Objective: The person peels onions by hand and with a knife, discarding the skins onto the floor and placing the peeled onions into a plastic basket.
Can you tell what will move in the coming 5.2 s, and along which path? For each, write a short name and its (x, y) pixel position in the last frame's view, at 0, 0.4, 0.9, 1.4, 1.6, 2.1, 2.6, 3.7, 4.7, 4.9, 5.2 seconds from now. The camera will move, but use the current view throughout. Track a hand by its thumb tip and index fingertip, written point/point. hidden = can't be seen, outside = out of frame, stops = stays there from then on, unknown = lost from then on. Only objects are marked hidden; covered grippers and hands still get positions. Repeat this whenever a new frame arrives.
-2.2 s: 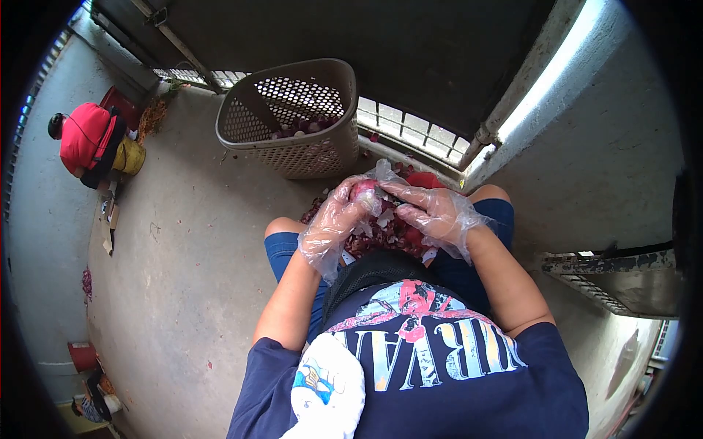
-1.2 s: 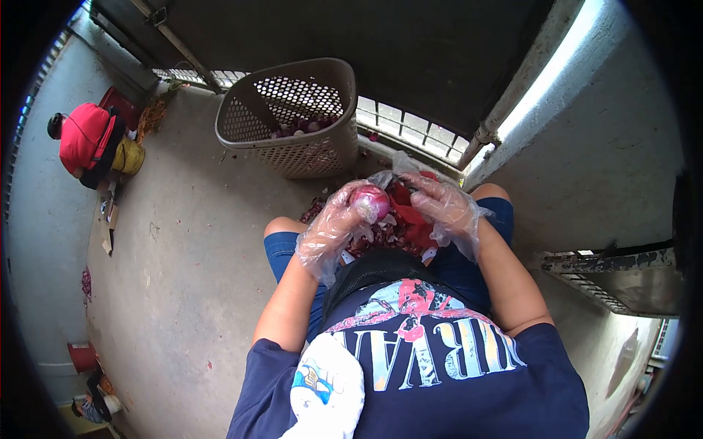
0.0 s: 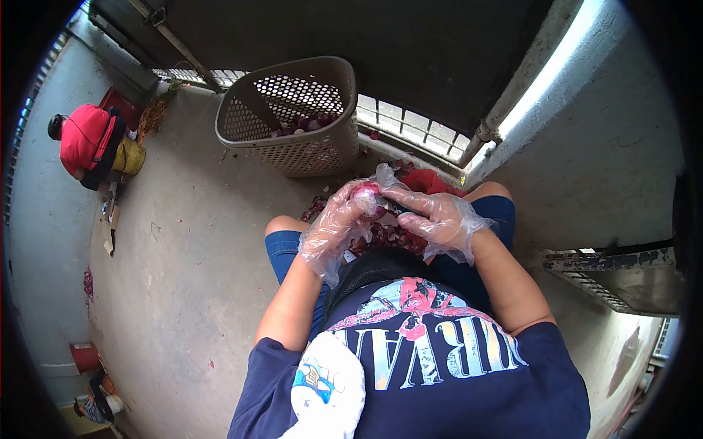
blue-handled knife: (397, 209) (409, 190) (399, 208) (407, 192) (399, 210) (397, 207) (401, 210) stops
left hand: (368, 200)/(375, 186) (371, 204)/(376, 187) (371, 207)/(375, 188) (365, 205)/(370, 188) (366, 205)/(371, 186) (357, 204)/(369, 184) (362, 205)/(373, 186) (370, 212)/(375, 191) stops
right hand: (403, 222)/(385, 192) (409, 202)/(396, 179) (402, 221)/(386, 192) (411, 205)/(397, 181) (400, 224)/(385, 190) (397, 222)/(384, 191) (400, 225)/(387, 191) (403, 227)/(386, 193) stops

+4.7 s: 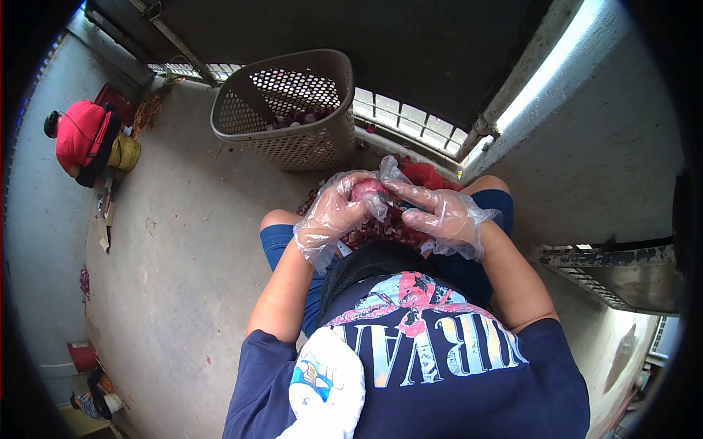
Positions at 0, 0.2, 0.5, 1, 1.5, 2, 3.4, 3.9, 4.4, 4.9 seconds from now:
red onion: (369, 193) (369, 193) (369, 193) (377, 197) (368, 191) (372, 197) (357, 175) (362, 178) (346, 193) (363, 216)
blue-handled knife: (404, 204) (404, 204) (403, 200) (402, 194) (400, 200) (410, 184) (386, 197) (382, 195) (405, 190) (392, 193)
left hand: (370, 204)/(373, 180) (369, 206)/(372, 180) (368, 207)/(374, 182) (375, 205)/(374, 177) (371, 200)/(373, 180) (371, 202)/(374, 180) (335, 156)/(367, 151) (333, 154)/(367, 155) (338, 165)/(355, 170) (372, 189)/(374, 187)

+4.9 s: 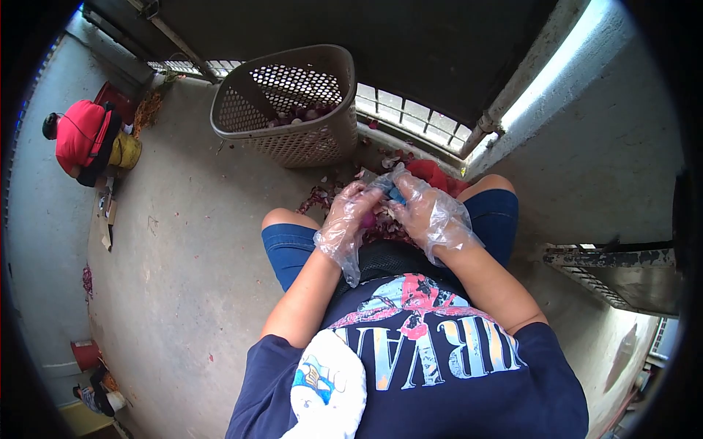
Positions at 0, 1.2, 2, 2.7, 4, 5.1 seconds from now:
red onion: (366, 217) (337, 201) (359, 213) (343, 207) (353, 195) (355, 183)
blue-handled knife: (395, 194) (429, 190) (400, 212) (396, 214) (381, 204) (377, 204)
left hand: (375, 190)/(377, 188) (320, 180)/(336, 182) (354, 187)/(363, 181) (332, 185)/(341, 184) (322, 172)/(369, 166) (327, 169)/(358, 157)
right hand: (397, 202)/(402, 185) (425, 182)/(416, 178) (394, 197)/(388, 197) (387, 212)/(385, 201) (379, 216)/(377, 184) (375, 214)/(378, 183)

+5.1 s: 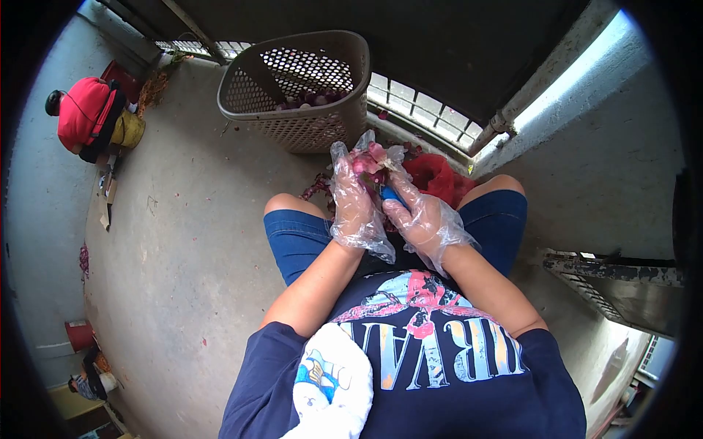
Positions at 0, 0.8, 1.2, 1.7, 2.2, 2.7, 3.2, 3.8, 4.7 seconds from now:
blue-handled knife: (390, 195) (391, 179) (395, 184) (392, 176) (392, 184) (391, 179) (418, 186) (417, 172) (406, 194)
left hand: (340, 155)/(373, 146) (347, 150)/(373, 140) (353, 139)/(385, 142) (349, 151)/(374, 140) (356, 147)/(387, 146) (353, 153)/(374, 142) (344, 142)/(371, 141) (348, 148)/(366, 139) (353, 154)/(377, 148)
right hand: (388, 206)/(392, 174) (389, 188)/(389, 164) (392, 194)/(393, 161) (388, 186)/(397, 163) (390, 193)/(393, 163) (388, 187)/(397, 163) (406, 161)/(399, 155) (414, 174)/(420, 150) (407, 203)/(409, 158)

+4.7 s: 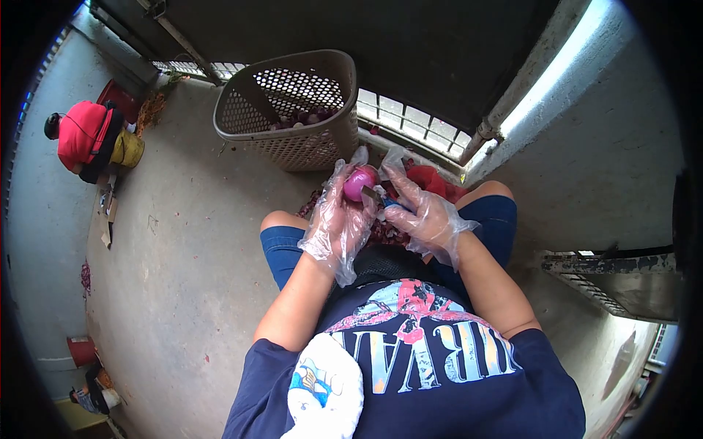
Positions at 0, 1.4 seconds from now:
blue-handled knife: (389, 204) (394, 190)
left hand: (338, 169)/(361, 162) (351, 186)/(367, 178)

